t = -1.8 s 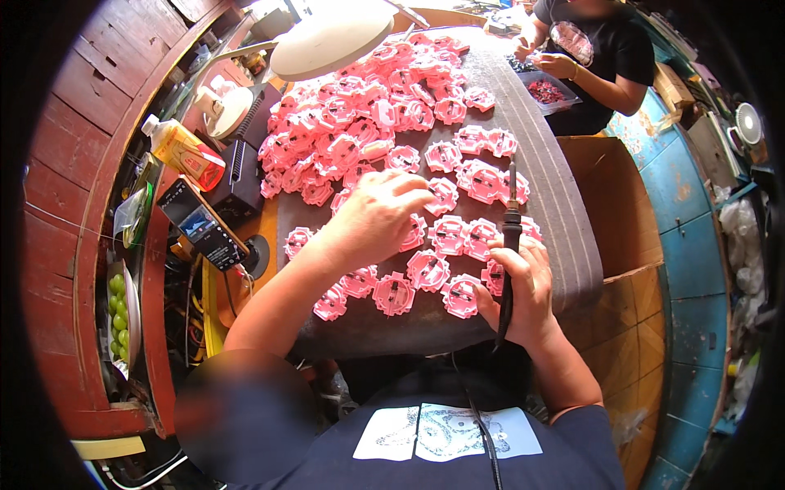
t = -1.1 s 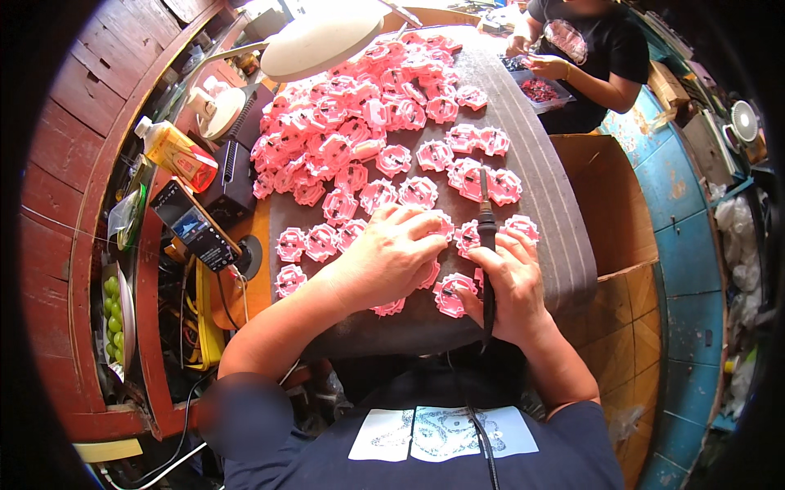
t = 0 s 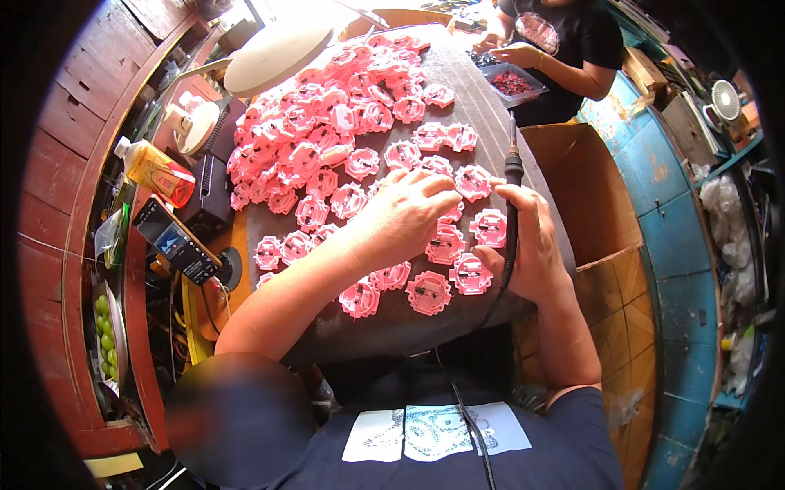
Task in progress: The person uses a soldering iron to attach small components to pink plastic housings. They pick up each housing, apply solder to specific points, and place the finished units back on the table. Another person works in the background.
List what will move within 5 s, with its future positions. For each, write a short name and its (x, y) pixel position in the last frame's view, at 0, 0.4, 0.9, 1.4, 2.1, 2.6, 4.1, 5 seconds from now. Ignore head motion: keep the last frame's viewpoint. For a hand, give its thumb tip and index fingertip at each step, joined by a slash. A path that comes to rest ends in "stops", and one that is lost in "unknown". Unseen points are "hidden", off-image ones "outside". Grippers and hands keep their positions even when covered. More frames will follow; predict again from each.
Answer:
black soldering iron: (514, 174) (499, 185) (516, 223) (575, 269) (562, 364) (427, 384) (525, 142) (515, 153)
thin solder wire: hidden hidden hidden hidden (337, 355) (344, 369) hidden (444, 152)
left hand: (431, 218)/(458, 201) (405, 266)/(427, 245) (374, 338)/(377, 320) (366, 387)/(356, 389) (339, 363)/(333, 360) (339, 375)/(343, 373) (398, 172)/(401, 154) (416, 178)/(417, 170)
right hand: (471, 249)/(497, 189) (474, 251)/(492, 196) (466, 288)/(500, 238) (555, 300)/(563, 276) (548, 369)/(554, 347) (425, 423)/(420, 420) (532, 159)/(529, 139) (526, 168)/(520, 147)

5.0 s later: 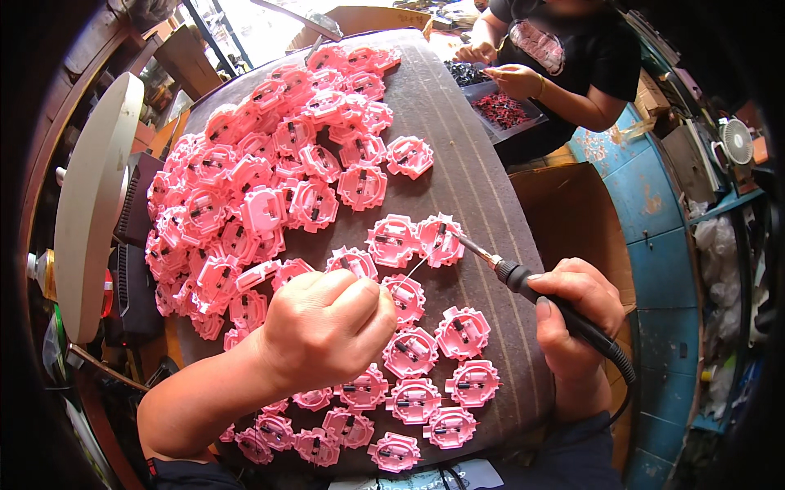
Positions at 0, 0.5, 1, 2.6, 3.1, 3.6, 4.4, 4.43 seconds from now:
black soldering iron: (524, 282) (521, 284) (524, 294) hidden (518, 296) (510, 293) stops
right hand: (534, 303)/(533, 280) (532, 308)/(528, 285) (532, 319)/(531, 297) unknown

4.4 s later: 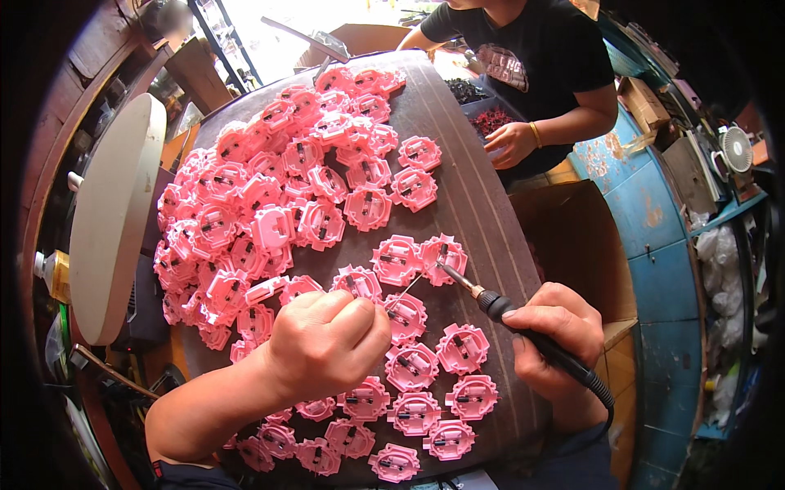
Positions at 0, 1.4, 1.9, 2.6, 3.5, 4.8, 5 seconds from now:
black soldering iron: (504, 311) (503, 312) (509, 297) (505, 309) (460, 292) stops
thin solder wire: (407, 287) (410, 287) (376, 281) (370, 299) (367, 279) (375, 272) (371, 273)
left hand: (370, 329)/(370, 321) (376, 326)/(374, 320) (350, 331)/(357, 314) (340, 342)/(347, 320) (343, 326)/(346, 306) (347, 321)/(353, 300) (347, 319)/(352, 299)
right hand: (514, 332)/(508, 314) (514, 334)/(515, 312) (519, 332)/(526, 299) (518, 335)/(522, 306) (474, 321)/(469, 288) (472, 322)/(467, 294) (476, 321)/(473, 290)

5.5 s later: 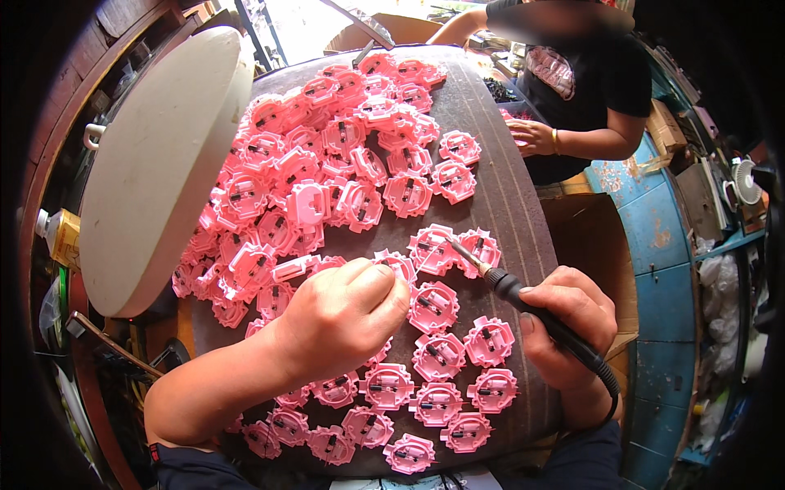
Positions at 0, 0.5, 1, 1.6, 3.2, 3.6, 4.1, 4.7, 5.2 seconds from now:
black soldering iron: (512, 290) (511, 292) (508, 298) (505, 299) (512, 293) (519, 290) (535, 326) (481, 318) (465, 314)
thin solder wire: (421, 265) (423, 263) (416, 270) (417, 272) (411, 274) (403, 278) (391, 283) (377, 289) (377, 288)
left hand: (389, 308)/(400, 288) (391, 308)/(404, 287) (382, 317)/(393, 297) (384, 320)/(394, 299) (375, 316)/(388, 297) (364, 328)/(365, 315) (331, 324)/(335, 312) (351, 323)/(361, 310) (350, 323)/(360, 313)
right hand: (521, 313)/(524, 290) (519, 314)/(522, 291) (518, 321)/(520, 299) (512, 325)/(516, 302) (524, 315)/(526, 292) (526, 313)/(533, 293) (536, 371)/(558, 336) (493, 344)/(501, 324) (474, 345)/(481, 320)

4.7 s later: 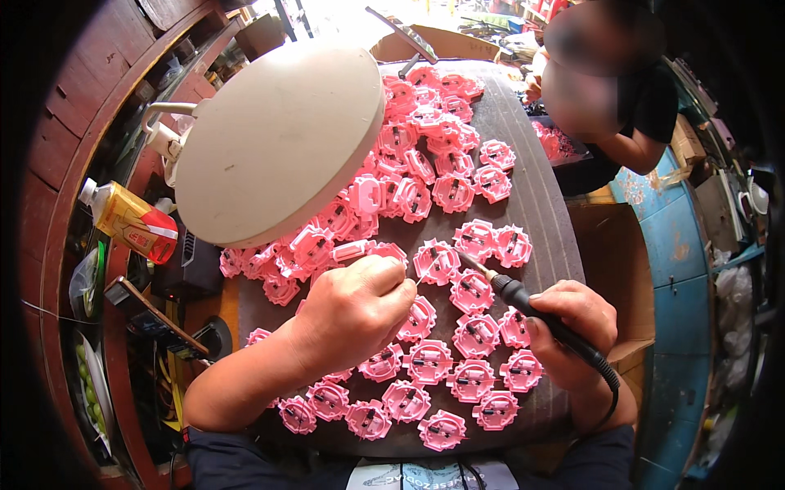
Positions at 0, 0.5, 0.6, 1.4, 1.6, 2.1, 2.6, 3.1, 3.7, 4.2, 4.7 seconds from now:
black soldering iron: (516, 296) (503, 294) (502, 293) (501, 293) (506, 292) (507, 304) (506, 304) (506, 304) (505, 304) (498, 304) (496, 305)
right hand: (526, 322)/(533, 301) (509, 323)/(516, 298) (507, 322)/(514, 297) (507, 322)/(513, 297) (516, 320)/(522, 297) (517, 332)/(523, 309) (514, 332)/(520, 311) (514, 333)/(521, 310) (512, 332)/(519, 308) (502, 334)/(512, 308) (501, 334)/(510, 309)

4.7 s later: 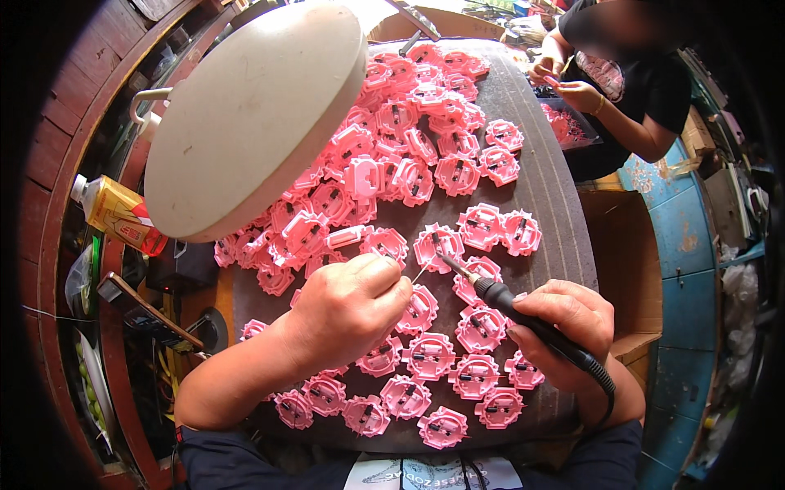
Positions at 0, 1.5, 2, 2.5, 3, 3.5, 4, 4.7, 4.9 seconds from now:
black soldering iron: (502, 298) (546, 316) (541, 322) (538, 322) (542, 321) (541, 320) (538, 319) (552, 328) (550, 329)
thin solder wire: (422, 271) (441, 282) (464, 283) (464, 281) (466, 279) (467, 278) (465, 277) (477, 287) (477, 287)
left hand: (392, 302)/(404, 287) (413, 309)/(422, 295) (431, 324)/(437, 304) (429, 323)/(438, 302) (431, 315)/(447, 297) (436, 310)/(449, 293) (435, 306)/(449, 293) (443, 318)/(459, 302) (445, 316)/(459, 301)
right hand: (506, 330)/(517, 303) (554, 344)/(565, 324) (546, 348)/(560, 326) (544, 346)/(556, 326) (548, 346)/(561, 324) (547, 344)/(559, 325) (543, 346)/(556, 324) (561, 346)/(574, 334) (558, 346)/(570, 334)

